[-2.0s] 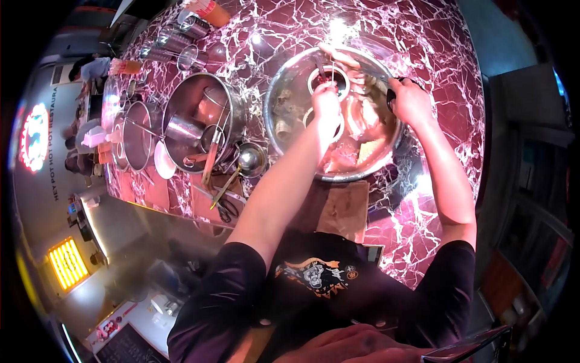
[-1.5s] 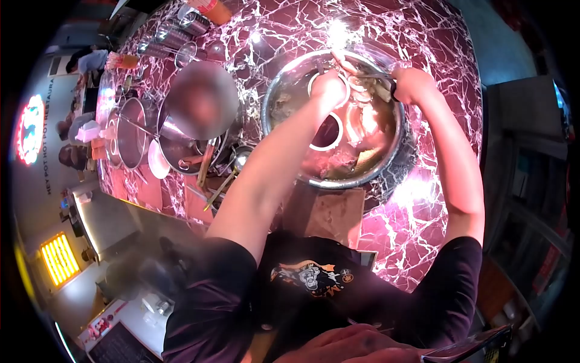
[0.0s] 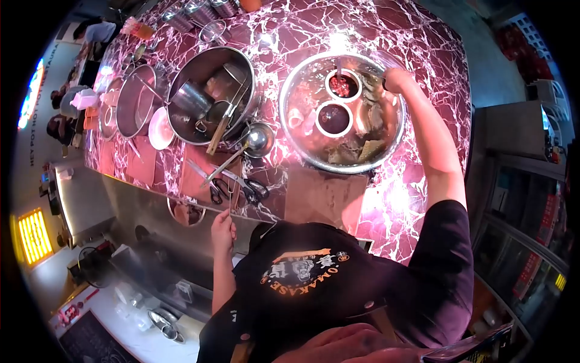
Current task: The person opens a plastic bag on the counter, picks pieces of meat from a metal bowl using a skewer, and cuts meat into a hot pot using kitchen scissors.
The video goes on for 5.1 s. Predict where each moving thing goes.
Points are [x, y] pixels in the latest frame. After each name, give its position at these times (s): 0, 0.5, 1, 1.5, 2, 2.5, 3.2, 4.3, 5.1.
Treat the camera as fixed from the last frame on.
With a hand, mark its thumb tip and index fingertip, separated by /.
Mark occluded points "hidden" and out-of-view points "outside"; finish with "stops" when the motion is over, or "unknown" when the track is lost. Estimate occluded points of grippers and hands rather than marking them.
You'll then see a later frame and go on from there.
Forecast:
black-handled kitchen scissors: [381, 73] [398, 73] [348, 200] [339, 209] hidden hidden hidden hidden [330, 204]
two-pronged metal skewer: [232, 198] [215, 237] [231, 260] [187, 244] [182, 221] [179, 219] [193, 209] [183, 235] hidden
large flat brown piece of meat: hidden hidden [180, 214] [180, 214] [179, 213] [174, 208] [188, 199] [181, 199] [181, 199]
left hand: [229, 217]/[230, 210] [223, 251]/[224, 247] [236, 265]/[238, 264] [190, 252]/[191, 250] [183, 227]/[184, 226] [181, 223]/[182, 220] [195, 216]/[196, 215] [186, 241]/[186, 239] [191, 269]/[190, 267]
right hand: [387, 83]/[387, 80] [405, 82]/[403, 81] [345, 202]/[349, 188] [335, 214]/[341, 209] [305, 273]/[313, 269] [287, 263]/[295, 258] [291, 251]/[301, 244] [306, 248]/[313, 246] [320, 216]/[333, 210]

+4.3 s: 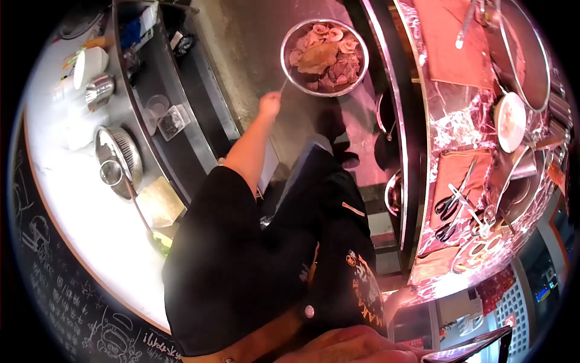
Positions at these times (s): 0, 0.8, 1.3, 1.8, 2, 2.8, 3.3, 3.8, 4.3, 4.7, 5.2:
black-handled kitchen scissors: hidden [438, 274] [439, 274] [456, 268] [464, 258] [457, 289] [465, 271] [440, 280] [440, 275] [438, 270] [436, 269]
two-pronged metal skewer: [284, 85] hidden hidden [325, 135] [360, 120] [351, 186] [333, 191] [408, 185] [496, 172] [559, 144] [552, 168]
metal noodle strainer with wooden handle: [524, 165] [524, 165] [524, 165] [524, 165] [524, 165] [524, 165] [524, 165] [524, 165] [524, 165] [523, 167] [539, 182]
left hand: [278, 96]/[280, 94] [262, 152]/[261, 145] [262, 147]/[263, 140] [312, 152]/[311, 143] [343, 135]/[343, 128] [339, 199]/[341, 193] [326, 204]/[325, 199] [390, 207]/[391, 198] [483, 180]/[484, 174] [552, 159]/[552, 137] [562, 193]/[563, 182]
right hand: [414, 286]/[415, 286] [428, 272]/[434, 276] [427, 274]/[435, 277] [446, 271]/[448, 270] [460, 260]/[459, 257] [445, 297]/[454, 294] [458, 279]/[467, 273] [428, 284]/[437, 284] [427, 275]/[435, 279] [427, 271]/[433, 274] [424, 268]/[432, 273]

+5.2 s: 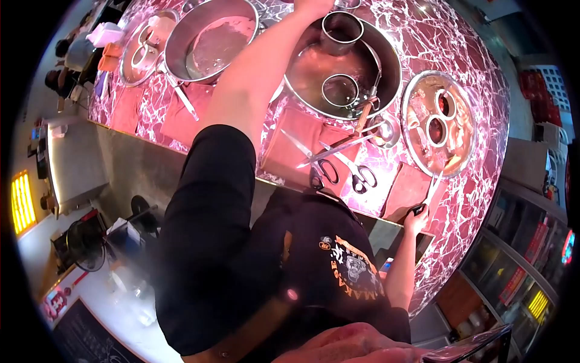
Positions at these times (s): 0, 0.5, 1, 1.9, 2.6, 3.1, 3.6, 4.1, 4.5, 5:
two-pronged metal skewer: [302, 19] [343, 25] [336, 35] [322, 57] [314, 43] [326, 30] [207, 55] [142, 89] [115, 109] hidden
metal noodle strainer with wooden handle: [340, 90] [340, 90] [340, 90] [340, 90] [314, 64] [317, 62] [310, 61] stops
left hand: outside [335, 38]/[330, 32] [375, 105]/[374, 98] [316, 83]/[306, 84] [298, 56]/[287, 52] [301, 36]/[293, 30] [280, 49]/[260, 28] [200, 166]/[202, 162] [125, 116]/[127, 113] [112, 77]/[114, 78]
right hand: [413, 212]/[427, 205] [413, 212]/[427, 205] [412, 211]/[425, 205] [413, 211]/[427, 206] [412, 211]/[427, 205] [412, 211]/[427, 205] [413, 208]/[424, 205] [414, 213]/[427, 207] [406, 214]/[422, 216] [339, 245]/[357, 249]

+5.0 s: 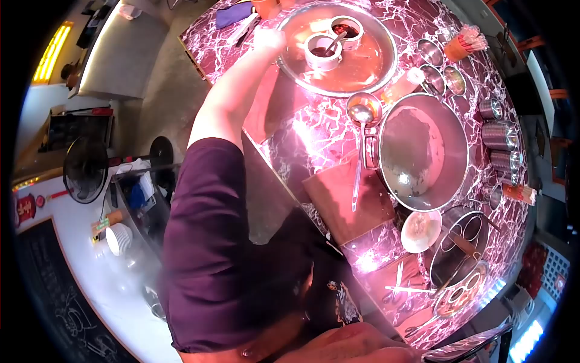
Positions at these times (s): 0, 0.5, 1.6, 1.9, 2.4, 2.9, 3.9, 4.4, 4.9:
two-pronged metal skewer: hidden hidden [449, 313] [446, 310] [441, 304] [321, 186] [275, 52] [288, 58] [301, 64]
small pink chunk of meat: hidden hidden [450, 319] [448, 307] hidden hidden hidden hidden hidden
left hand: [279, 40]/[276, 41] [278, 44]/[275, 43] [448, 311]/[449, 307] [442, 302]/[443, 298] [430, 312]/[431, 308] [321, 203]/[318, 199] [264, 58]/[263, 56] [293, 63]/[291, 64] [286, 58]/[284, 59]
right hand: [371, 338]/[378, 343] [370, 336]/[379, 342] [411, 332]/[417, 334] [411, 335]/[418, 338] [410, 333]/[417, 336] [413, 328]/[416, 336] [364, 327]/[373, 333] [349, 328]/[356, 334] [345, 327]/[352, 330]

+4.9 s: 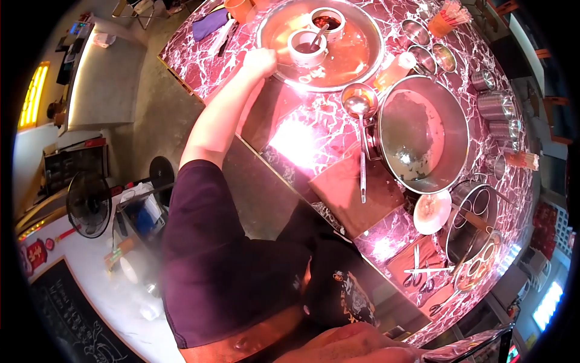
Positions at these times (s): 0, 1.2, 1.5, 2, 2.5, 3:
two-pronged metal skewer: [288, 64] hidden hidden hidden [470, 296] [469, 292]
left hand: [272, 61]/[270, 62] [297, 69]/[295, 64] [281, 70]/[281, 65] [473, 254]/[475, 241] [467, 297]/[470, 293] [465, 292]/[465, 292]
right hand: [371, 315]/[377, 317] [380, 307]/[386, 306] [410, 310]/[414, 310] [437, 311]/[440, 311] [437, 311]/[440, 311] [445, 316]/[447, 315]

